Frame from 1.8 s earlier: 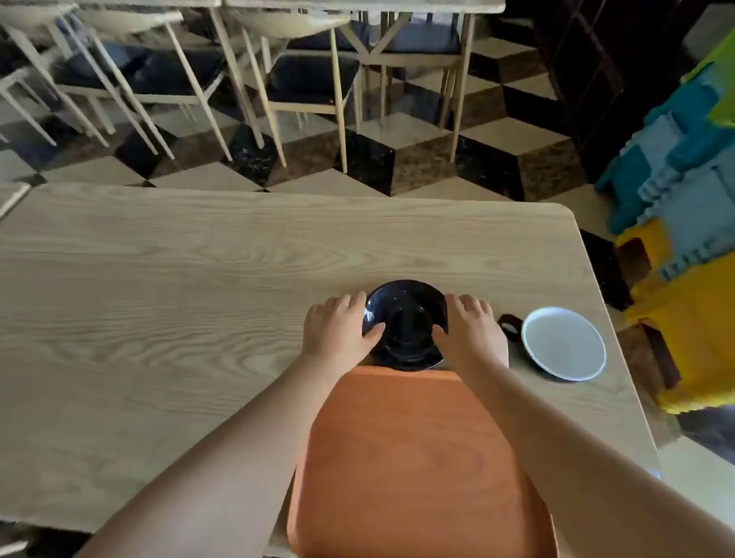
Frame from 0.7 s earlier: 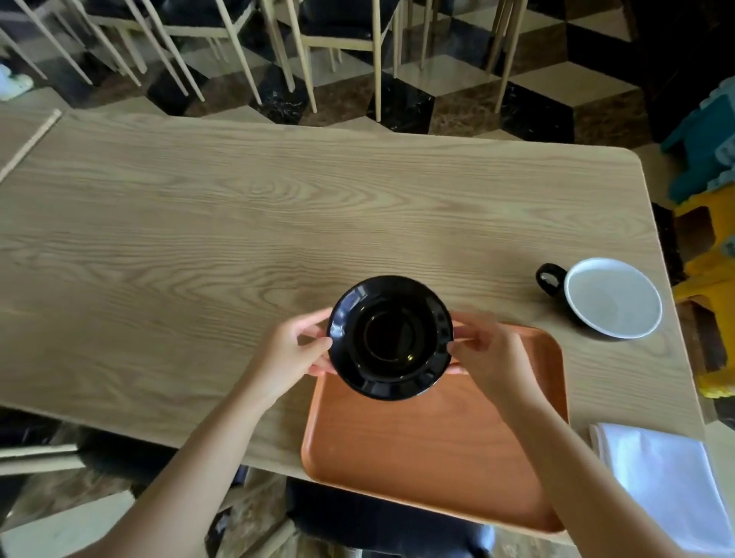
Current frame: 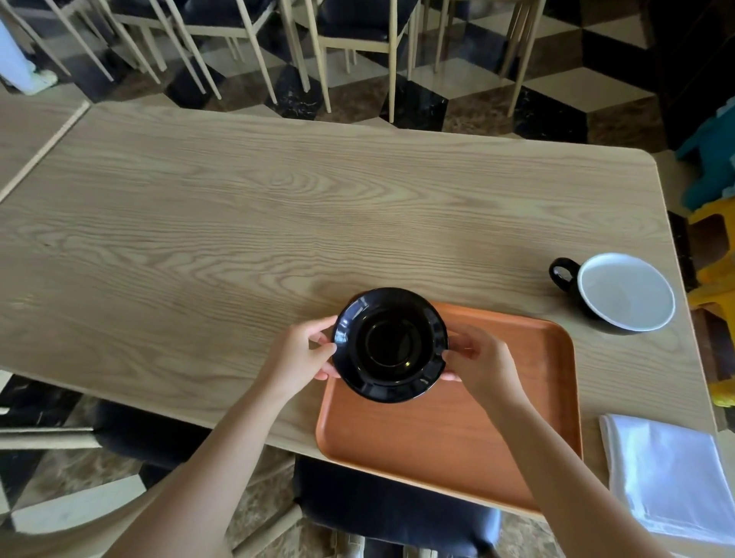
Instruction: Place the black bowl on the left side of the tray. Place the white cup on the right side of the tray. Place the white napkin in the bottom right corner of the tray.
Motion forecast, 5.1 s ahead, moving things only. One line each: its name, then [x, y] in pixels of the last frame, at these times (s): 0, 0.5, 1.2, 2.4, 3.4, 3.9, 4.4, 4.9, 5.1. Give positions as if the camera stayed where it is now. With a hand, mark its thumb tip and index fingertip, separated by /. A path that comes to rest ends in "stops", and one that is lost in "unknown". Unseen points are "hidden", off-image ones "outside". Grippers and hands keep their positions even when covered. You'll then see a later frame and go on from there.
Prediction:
white cup with black handle: [625, 293] [625, 293] [625, 293] [554, 332] [546, 339] stops
folded white napkin: [666, 475] [666, 475] [666, 475] [666, 475] [666, 475] [666, 475] [667, 477] [639, 466] [597, 458]
left hand: [331, 344]/[336, 313] [337, 335]/[337, 312] [562, 334]/[576, 271] [514, 372]/[512, 324] [523, 371]/[498, 334] [646, 547]/[658, 483] outside/[622, 500] [586, 472]/[570, 438] [568, 479]/[512, 411]
right hand: [447, 360]/[432, 325] [444, 350]/[435, 325] [633, 343]/[686, 281] [568, 374]/[583, 303] [566, 379]/[575, 319] [673, 525]/[696, 476] [717, 505]/[702, 483] [704, 486]/[701, 469] [637, 479]/[632, 457]

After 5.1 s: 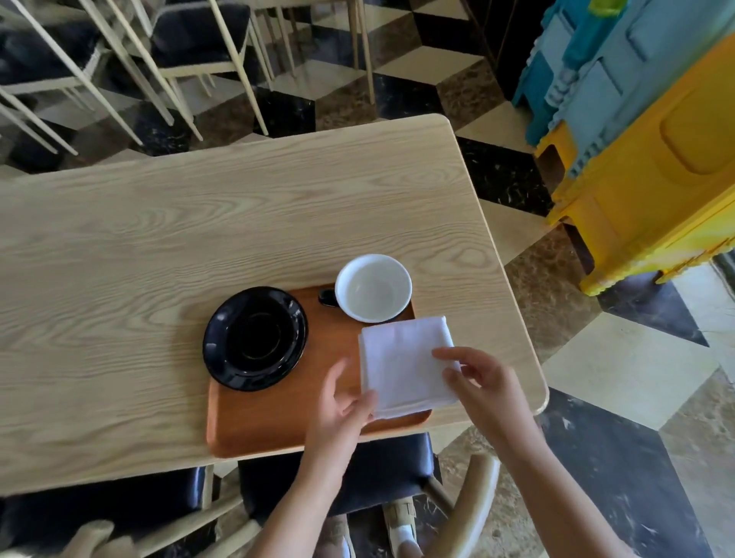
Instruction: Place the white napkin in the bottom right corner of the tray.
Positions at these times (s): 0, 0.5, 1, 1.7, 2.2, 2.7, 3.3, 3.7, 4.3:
black shallow bowl: [255, 338] [255, 338] [255, 338] [255, 338] [260, 339] [262, 360] [256, 363] stops
white cup with black handle: [373, 289] [373, 289] [373, 289] [373, 289] [373, 289] [373, 289] [373, 289] [375, 288] [350, 296]
folded white napkin: [408, 366] [382, 383] stops
left hand: [389, 390]/[357, 356] [361, 418]/[354, 370] [358, 411]/[353, 369] [267, 404]/[268, 372] [234, 419]/[238, 388] [232, 446]/[237, 411] [299, 294]/[295, 288] [345, 288]/[336, 279] [313, 296]/[311, 290]
right hand: [446, 370]/[429, 355] [417, 405]/[402, 378] [407, 394]/[404, 361] [316, 395]/[303, 363] [305, 404]/[293, 371] [300, 424]/[289, 393] [374, 292]/[379, 270] [411, 282]/[399, 257] [389, 287]/[373, 265]

